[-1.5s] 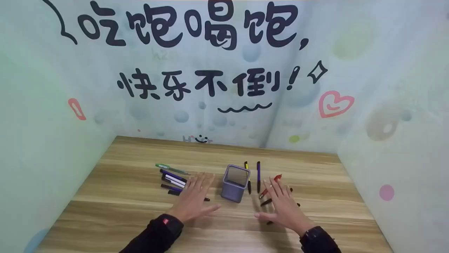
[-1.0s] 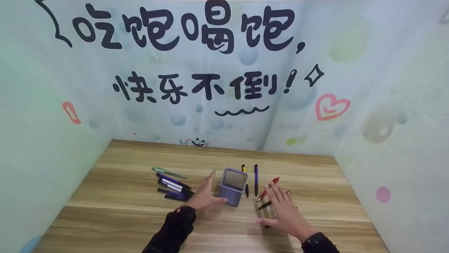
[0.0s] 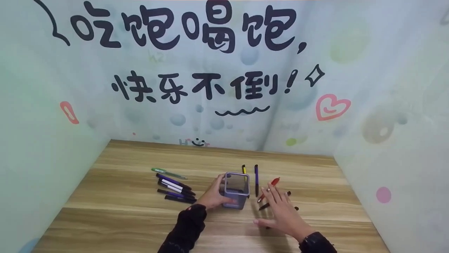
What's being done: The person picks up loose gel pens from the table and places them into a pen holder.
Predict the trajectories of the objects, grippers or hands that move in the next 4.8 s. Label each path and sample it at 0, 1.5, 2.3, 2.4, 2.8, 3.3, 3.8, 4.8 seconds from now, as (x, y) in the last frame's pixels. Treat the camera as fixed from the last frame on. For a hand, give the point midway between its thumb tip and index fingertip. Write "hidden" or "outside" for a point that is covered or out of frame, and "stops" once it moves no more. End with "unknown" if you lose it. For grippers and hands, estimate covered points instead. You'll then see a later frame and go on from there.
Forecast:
purple mesh pen holder: (236, 190) (235, 212) stops
yellow and black pen: (282, 218) (282, 218) (279, 220) (279, 220) (286, 220) (274, 196) (251, 199) (242, 205)
left hand: (231, 182) (229, 204) stops
right hand: (257, 198) (258, 201) (283, 201) (283, 202) (289, 203) (271, 185) (249, 189) (273, 195)

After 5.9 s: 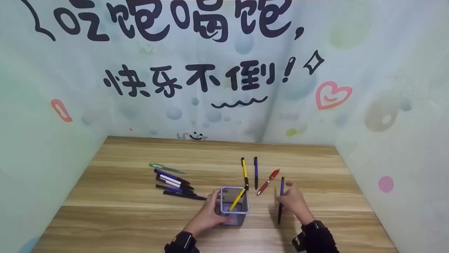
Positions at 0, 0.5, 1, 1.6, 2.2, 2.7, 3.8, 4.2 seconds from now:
blue and black pen: (281, 200) (268, 180) (247, 191) (233, 198) (227, 200) stops
red pen: (268, 182) (268, 182) (268, 182) (268, 182) (268, 182) (276, 187) (261, 175) (244, 194)
right hand: (280, 188) (266, 170) (244, 183) (230, 187) (263, 178) (271, 190) (253, 178) (243, 184)

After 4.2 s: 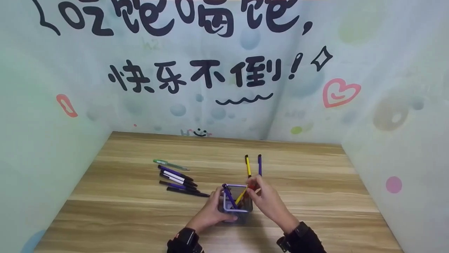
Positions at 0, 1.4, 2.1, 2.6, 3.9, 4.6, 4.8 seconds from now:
blue and black pen: (260, 168) (260, 170) (262, 171) (268, 167) (250, 180) (245, 191) (241, 191)
right hand: (246, 181) (257, 177) (265, 176) (264, 172) (244, 178) (246, 172) (244, 172)

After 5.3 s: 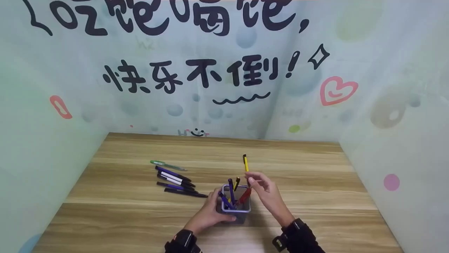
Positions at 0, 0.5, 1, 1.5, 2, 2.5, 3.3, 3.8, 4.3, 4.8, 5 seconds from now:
yellow and black pen: (247, 169) (247, 169) (249, 170) (249, 187) (270, 179) (248, 205) (242, 207) stops
left hand: (229, 197) (229, 197) (229, 197) (229, 197) (229, 197) (229, 197) (230, 197) (229, 198) (188, 183) (163, 182) (163, 187)
right hand: (246, 172) (250, 179) (244, 178) (253, 186) (261, 176) (242, 201) (246, 199) (240, 198) stops

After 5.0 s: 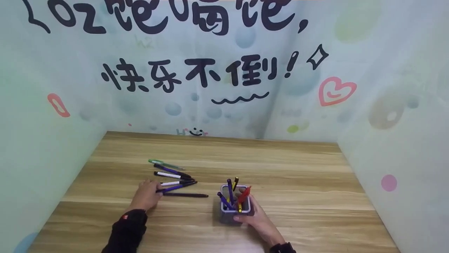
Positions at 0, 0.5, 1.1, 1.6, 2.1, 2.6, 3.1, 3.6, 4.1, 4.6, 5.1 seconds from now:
blue and black pen: (177, 187) (175, 177) (243, 188) hidden hidden hidden hidden hidden hidden hidden hidden
black pen: (185, 195) (185, 195) (185, 195) (185, 195) (185, 195) (185, 195) (185, 200) (184, 192) (197, 181) (219, 182) (226, 191)
left hand: (161, 187) (169, 164) (243, 173) (253, 192) (224, 178) (173, 194) (168, 202) (173, 191) (188, 165) (214, 165) (219, 179)

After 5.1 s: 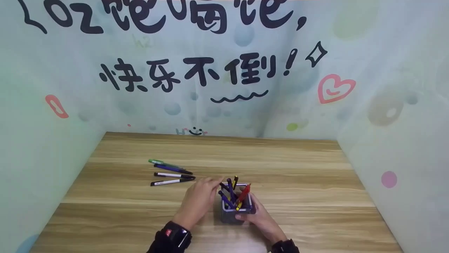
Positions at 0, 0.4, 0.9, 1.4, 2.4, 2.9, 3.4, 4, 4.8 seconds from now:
white and black pen: (172, 181) (172, 181) (172, 181) (178, 183) (212, 168) (223, 184) (227, 195) stops
left hand: (219, 178) (201, 175) (168, 176) (164, 186) (212, 158) (223, 168) (221, 178) (203, 173) (163, 176)

